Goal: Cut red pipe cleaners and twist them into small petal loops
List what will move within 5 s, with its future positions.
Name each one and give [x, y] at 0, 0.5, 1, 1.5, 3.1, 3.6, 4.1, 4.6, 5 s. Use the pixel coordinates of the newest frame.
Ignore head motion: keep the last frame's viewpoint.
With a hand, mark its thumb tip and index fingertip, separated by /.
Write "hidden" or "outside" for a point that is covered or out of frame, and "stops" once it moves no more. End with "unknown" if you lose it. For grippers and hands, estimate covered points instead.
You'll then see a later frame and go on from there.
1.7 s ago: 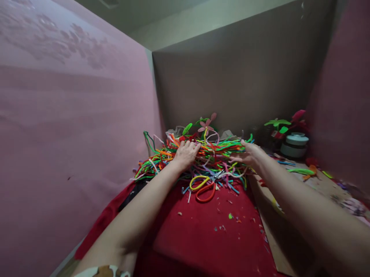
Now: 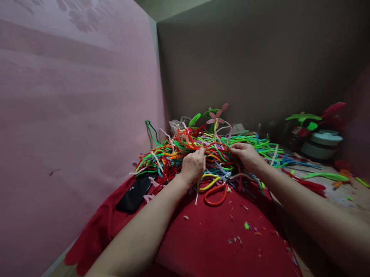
left hand: [205, 157]/[204, 152] [209, 164]/[214, 153] [213, 158]/[216, 152] [217, 162]/[220, 157] [211, 167]/[217, 157] [209, 159]/[214, 150] [202, 158]/[207, 156] [209, 164]/[218, 157] [210, 163]/[218, 155]

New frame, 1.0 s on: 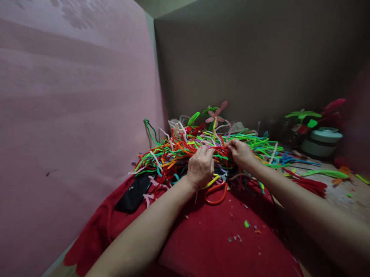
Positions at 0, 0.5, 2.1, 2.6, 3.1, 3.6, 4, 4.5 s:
left hand: [213, 157]/[215, 150] [216, 160]/[219, 156] [211, 165]/[216, 155] [208, 157]/[213, 149] [201, 156]/[206, 154] [208, 163]/[218, 155] [210, 162]/[217, 154] [205, 160]/[215, 153]
right hand: [227, 147]/[226, 150] [225, 154]/[222, 154] unknown

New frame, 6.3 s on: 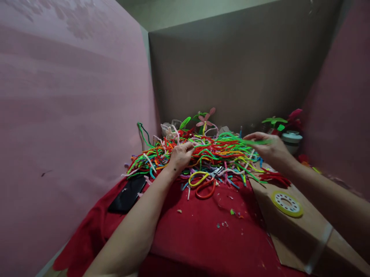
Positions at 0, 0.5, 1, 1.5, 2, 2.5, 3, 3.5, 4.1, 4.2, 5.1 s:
green pipe cleaner: [246, 142] [245, 121] [241, 127] [236, 128] [249, 137] [251, 148] [253, 157] [247, 167] [247, 168] [247, 169] [253, 183]
orange pipe cleaner: hidden hidden [219, 154] [216, 157] [215, 159] [195, 156] [184, 149] [133, 146] [182, 189] [180, 190] [180, 172]
left hand: [194, 148]/[195, 152] [205, 156]/[206, 160] [217, 163]/[216, 163] [220, 161]/[220, 158] [209, 160]/[210, 160] [200, 154]/[198, 154] [190, 143]/[190, 145] [134, 145]/[134, 145] [178, 190]/[178, 189] [174, 189]/[175, 192] [181, 175]/[186, 175]
right hand: [246, 144]/[243, 143] [227, 150]/[226, 142] [226, 146]/[228, 148] [224, 151]/[225, 148] [230, 153]/[231, 153] unknown

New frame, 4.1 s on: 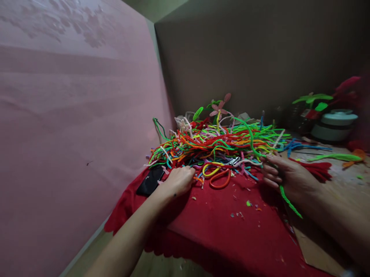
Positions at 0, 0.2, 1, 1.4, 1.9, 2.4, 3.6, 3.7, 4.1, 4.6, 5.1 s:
green pipe cleaner: [262, 158] [263, 158] [269, 177] [274, 190] stops
orange pipe cleaner: [195, 178] [194, 179] [191, 162] [219, 187] [203, 166] [199, 167] [213, 162] [216, 161] [213, 164] [216, 170] [215, 175]
red pipe cleaner: hidden hidden [209, 133] [258, 156] [262, 157] [246, 159] [262, 161] [269, 166] [268, 168] [283, 158] [269, 152]
left hand: [192, 178]/[192, 178] [188, 177]/[189, 180] [192, 165]/[197, 165] [209, 181]/[214, 181] [207, 168]/[203, 175] [205, 171]/[202, 177] [224, 168]/[217, 173] [228, 168]/[220, 173] [222, 174]/[222, 171] [225, 184]/[222, 181] [225, 188]/[219, 187]

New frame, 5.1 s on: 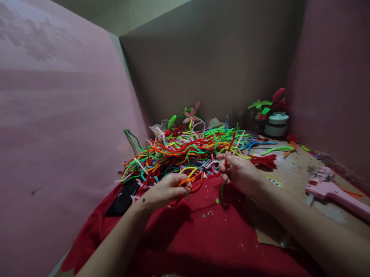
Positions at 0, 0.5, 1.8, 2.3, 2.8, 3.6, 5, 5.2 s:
orange pipe cleaner: [185, 182] [179, 163] [172, 151] [102, 146] [130, 182] [129, 188] stops
red pipe cleaner: [228, 154] [215, 162] [198, 165] [119, 135] hidden hidden hidden hidden
red pipe cleaner: hidden hidden hidden hidden hidden [189, 146] [182, 132] [180, 129]
left hand: [193, 193]/[189, 192] [189, 167]/[182, 175] [180, 155]/[175, 163] [113, 148]/[116, 149] [136, 167]/[133, 162] [171, 153]/[175, 152] [183, 158]/[185, 148] [188, 160]/[192, 152]
right hand: [224, 153]/[219, 157] [215, 168]/[212, 170] [218, 165]/[215, 167] [228, 156]/[224, 157] [235, 147]/[232, 148] [192, 153]/[188, 151] [187, 141]/[187, 145] [180, 134]/[183, 137]

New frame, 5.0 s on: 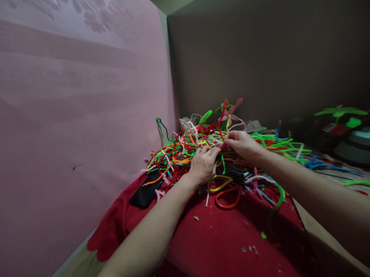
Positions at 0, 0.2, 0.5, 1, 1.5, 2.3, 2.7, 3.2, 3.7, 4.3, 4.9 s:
red pipe cleaner: [221, 131] [224, 127] [246, 120] [289, 177] [306, 200] [282, 207] [290, 214] [300, 205] [308, 195] [308, 195] [293, 180]
left hand: [217, 162]/[221, 150] [221, 164]/[227, 157] [217, 165]/[226, 155] [299, 203]/[305, 196] [267, 210]/[271, 217] [212, 173]/[222, 173] [206, 174]/[216, 177] [207, 165]/[217, 167] [215, 166]/[224, 169] [215, 168]/[223, 170] [276, 151]/[263, 162]
right hand: [224, 143]/[224, 147] [223, 133]/[226, 138] [245, 117]/[249, 119] [281, 168]/[287, 166] [355, 166]/[359, 165] [347, 183]/[344, 175] [363, 175]/[366, 175] outside/[364, 172] [333, 207]/[322, 194] [331, 208]/[313, 196] [300, 197]/[288, 197]

